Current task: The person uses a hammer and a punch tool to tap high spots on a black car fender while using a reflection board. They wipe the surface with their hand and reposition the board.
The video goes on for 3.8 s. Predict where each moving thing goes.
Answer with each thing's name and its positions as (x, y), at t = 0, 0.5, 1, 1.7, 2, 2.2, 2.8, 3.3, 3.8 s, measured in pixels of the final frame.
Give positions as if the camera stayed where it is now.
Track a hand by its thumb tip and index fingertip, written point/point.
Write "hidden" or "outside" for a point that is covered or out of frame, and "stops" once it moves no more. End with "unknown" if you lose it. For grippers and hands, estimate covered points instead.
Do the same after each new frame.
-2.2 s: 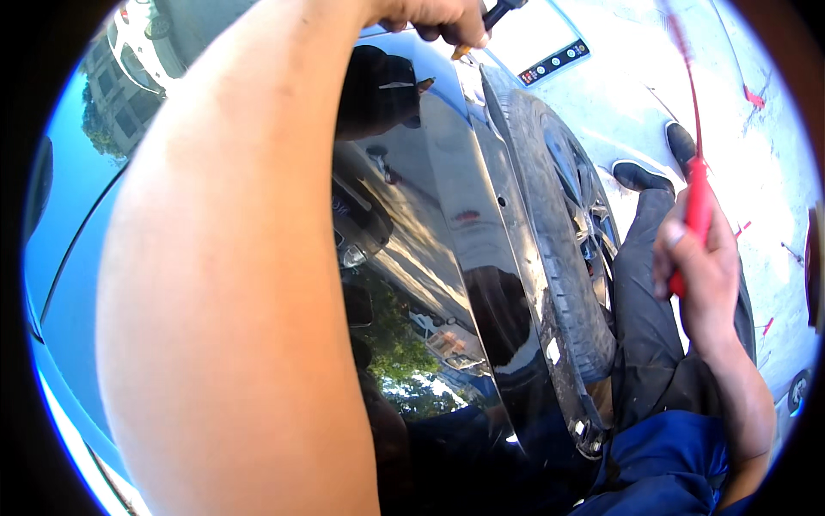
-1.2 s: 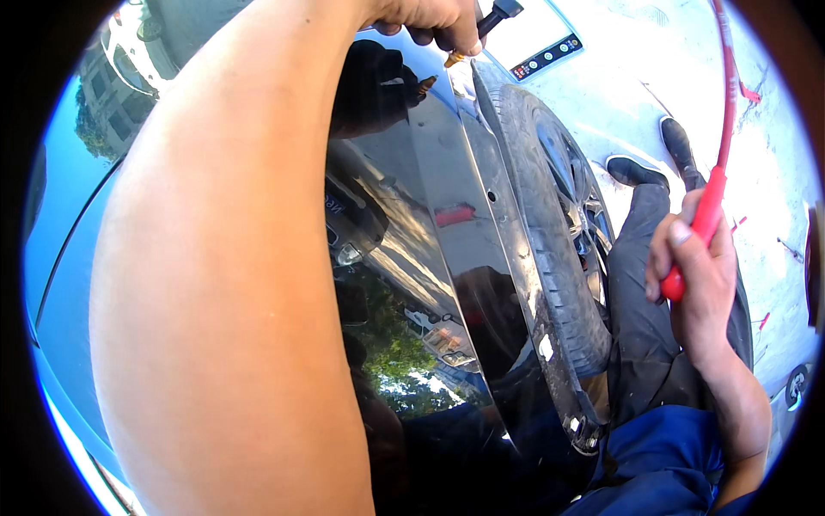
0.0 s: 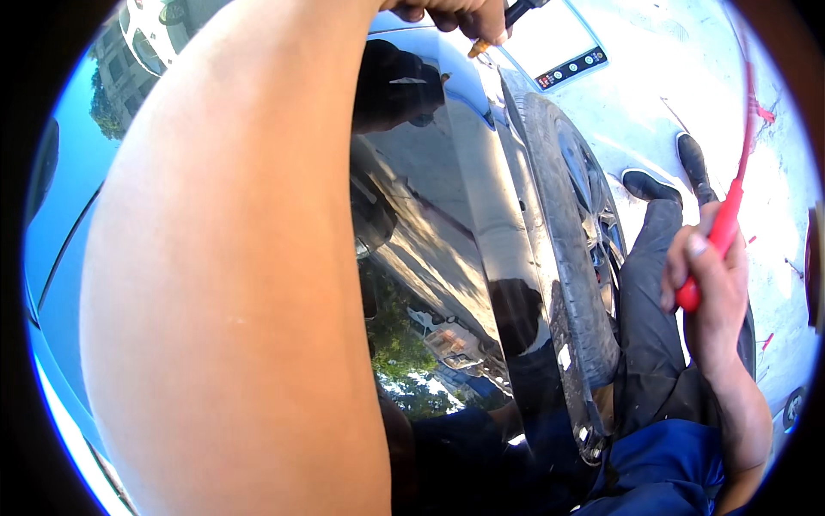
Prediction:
red-handled hammer: (744, 157) (751, 155) (677, 165) (726, 112) (714, 104) (656, 136) (681, 136) (737, 114) (688, 124)
black punch with brass tip: (508, 19) (511, 3) (491, 24) (488, 1) outside (488, 16) (472, 24) (485, 19) (494, 17)
left hand: (507, 45)/(483, 39) (504, 40)/(489, 42) (488, 38)/(474, 32) (480, 22)/(475, 20) (476, 22)/(470, 20) (478, 30)/(471, 25) (475, 27)/(464, 27) (488, 28)/(478, 26) (477, 32)/(474, 29)
right hand: (693, 233)/(690, 216) (702, 239)/(702, 227) (670, 247)/(674, 234) (687, 193)/(685, 187) (681, 189)/(678, 184) (663, 205)/(663, 197) (668, 201)/(666, 187) (692, 186)/(687, 178) (677, 201)/(674, 193)

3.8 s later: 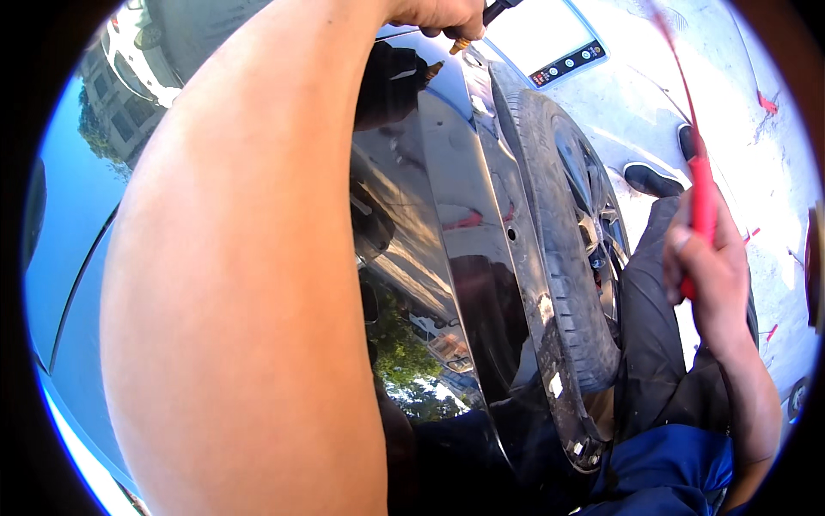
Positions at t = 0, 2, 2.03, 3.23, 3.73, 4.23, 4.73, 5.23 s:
red-handled hammer: (696, 135) (763, 135) (749, 144) (734, 133) (688, 120) (684, 136) (735, 110) (675, 131)
left hand: (466, 37)/(463, 32) (483, 43)/(458, 38) (483, 43)/(458, 40) (491, 33)/(461, 31) (492, 30)/(465, 26) (483, 33)/(458, 28) stops
right hand: (681, 220)/(679, 209) (708, 206)/(702, 188) (693, 214)/(689, 196) (676, 210)/(677, 202) (677, 206)/(676, 197) (667, 210)/(667, 201) (685, 196)/(683, 180) (671, 206)/(670, 192)

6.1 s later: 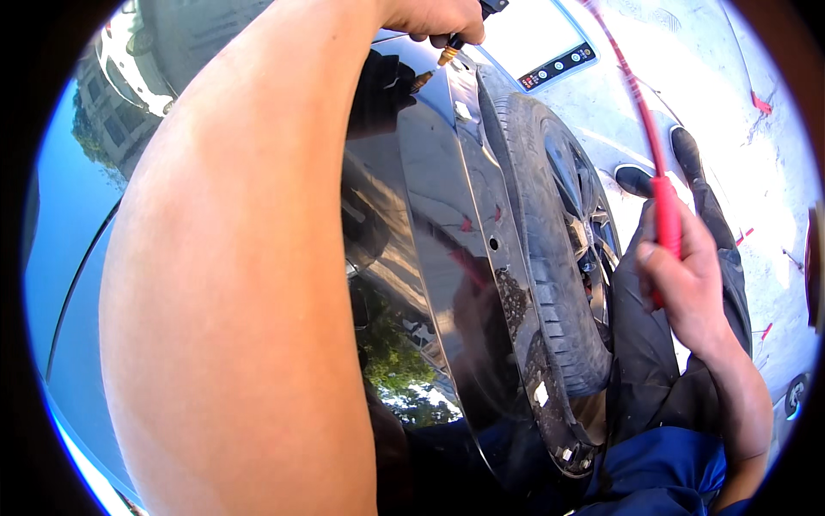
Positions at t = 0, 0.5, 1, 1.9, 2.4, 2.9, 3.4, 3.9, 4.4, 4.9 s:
red-handled hammer: (656, 155) (741, 134) (683, 123) (678, 118) (689, 133) (715, 110) (661, 139) (668, 133) (691, 163) (699, 209)
black punch with brass tip: (470, 27) (470, 23) (463, 18) (462, 20) (468, 16) (464, 5) (469, 15) (478, 10) (541, 38) (688, 309)
left hand: (477, 40)/(454, 38) (474, 39)/(453, 34) (473, 31)/(448, 25) (469, 27)/(447, 24) (473, 26)/(449, 23) (471, 22)/(446, 18) (475, 24)/(447, 24) (461, 16)/(435, 21) (563, 56)/(530, 55) (688, 326)/(675, 300)
right hand: (659, 230)/(659, 211) (681, 216)/(679, 199) (670, 220)/(671, 201) (661, 210)/(661, 189) (649, 218)/(648, 199) (661, 201)/(664, 186) (661, 207)/(664, 198) (642, 210)/(647, 198) (692, 227)/(684, 240) (693, 276)/(687, 277)

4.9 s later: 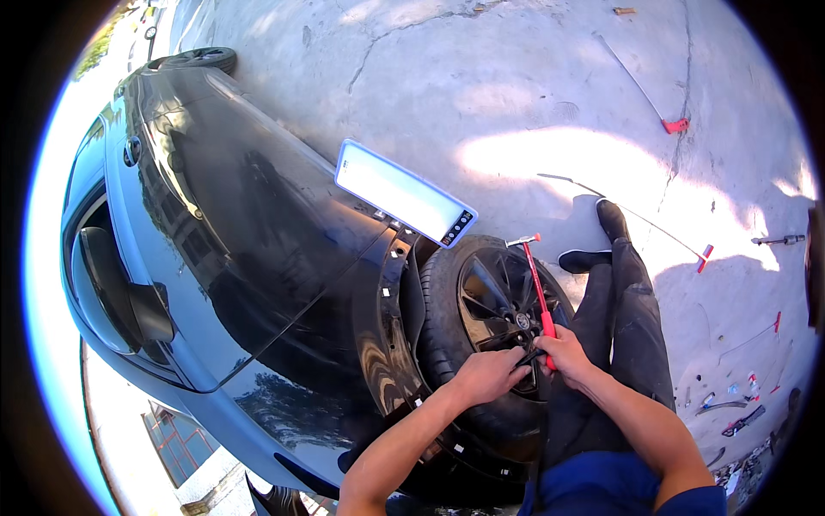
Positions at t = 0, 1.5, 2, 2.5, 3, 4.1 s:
red-handled hammer: (539, 294) (358, 290) (277, 341) (229, 270) (207, 250) (220, 268)
black punch with brass tip: (526, 359) (400, 367) hidden hidden hidden hidden
left hand: (524, 368)/(517, 355) (401, 381)/(402, 340) (323, 341)/(339, 342) (287, 350)/(280, 294) (286, 357)/(278, 298) (293, 351)/(287, 295)
right hand: (538, 338)/(539, 339) (410, 343)/(421, 333) (355, 367)/(364, 346) (346, 320)/(373, 286) (338, 342)/(361, 305) (399, 178)/(404, 161)

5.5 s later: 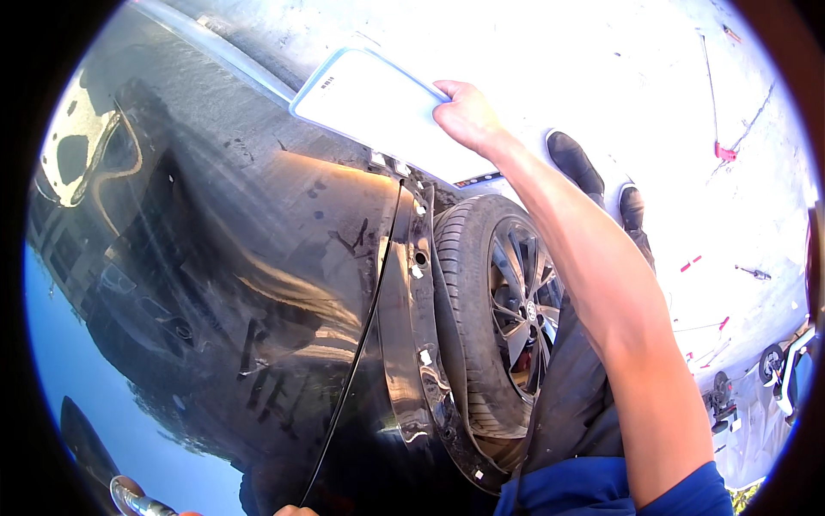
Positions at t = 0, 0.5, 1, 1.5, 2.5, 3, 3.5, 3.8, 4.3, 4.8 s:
red-handled hammer: (148, 504) (190, 514) outside (267, 494) (624, 265) (604, 253) (583, 280) (533, 292) (557, 304) (540, 302)
black punch with brass tip: hidden hidden hidden outside (372, 484) (441, 307) (416, 213) (444, 221) (419, 221) (418, 239)
blue-framed reflection light board: (393, 119) (376, 102) (361, 119) (441, 273) stops
left hand: outside outside outside outside/(367, 514) (390, 503)/(367, 478) (439, 336)/(420, 312) (419, 240)/(405, 227) (434, 238)/(419, 226) (420, 241)/(403, 231) (417, 254)/(401, 253)
right hand: (439, 113)/(422, 99) (432, 102)/(413, 88) (424, 112)/(431, 77) outside (622, 278)/(612, 284) (588, 296)/(588, 298) (573, 325)/(576, 320) (541, 349)/(548, 341) (526, 360)/(530, 346) (525, 359)/(530, 350)

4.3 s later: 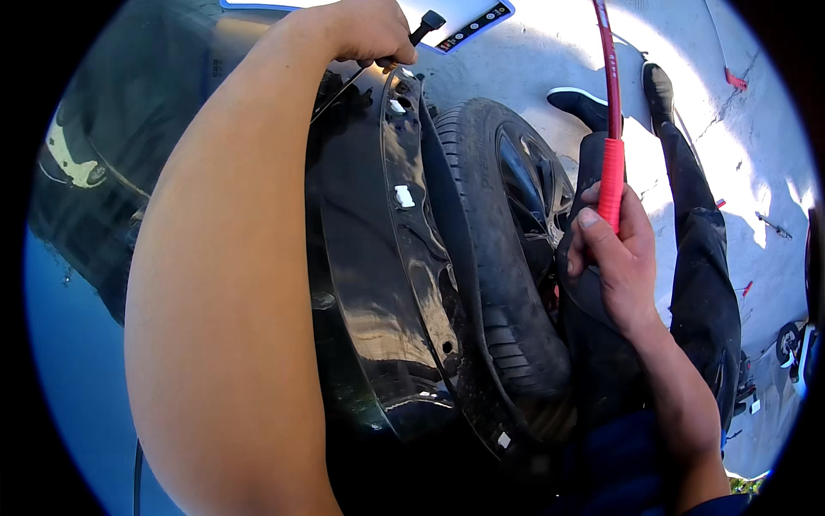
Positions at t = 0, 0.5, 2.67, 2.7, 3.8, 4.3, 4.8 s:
red-handled hammer: (615, 116) (590, 122) (621, 112) (623, 117) (562, 127) (629, 124) (579, 124)

